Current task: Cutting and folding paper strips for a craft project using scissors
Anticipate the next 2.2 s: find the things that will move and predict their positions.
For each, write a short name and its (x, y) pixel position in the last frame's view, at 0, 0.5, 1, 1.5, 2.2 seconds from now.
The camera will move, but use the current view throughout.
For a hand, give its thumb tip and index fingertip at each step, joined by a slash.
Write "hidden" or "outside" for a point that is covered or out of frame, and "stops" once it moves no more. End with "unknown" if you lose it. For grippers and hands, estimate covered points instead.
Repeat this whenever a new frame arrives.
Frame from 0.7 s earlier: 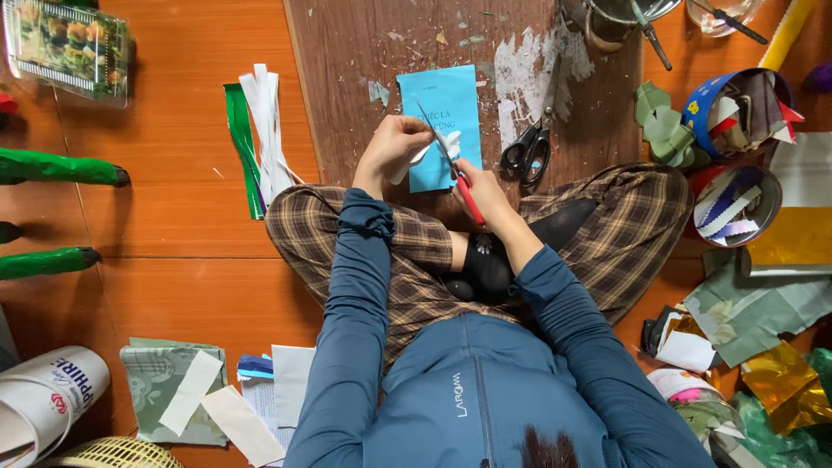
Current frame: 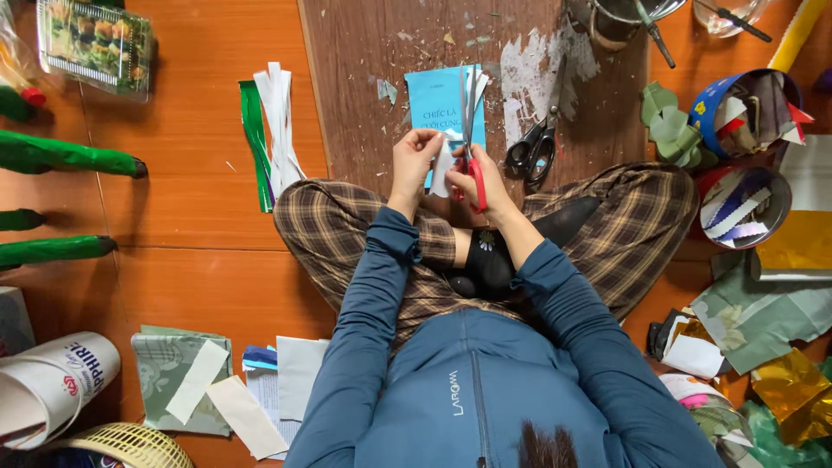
red-handled scissors: (471, 159) (451, 180) stops
folded white paper piece: (442, 164) (423, 155) stops
left hand: (440, 134)/(436, 132) (427, 140)/(424, 142) stops
right hand: (446, 171)/(454, 153) (438, 196)/(435, 184) (442, 195)/(439, 187) (444, 196)/(439, 190) (438, 195)/(434, 183)

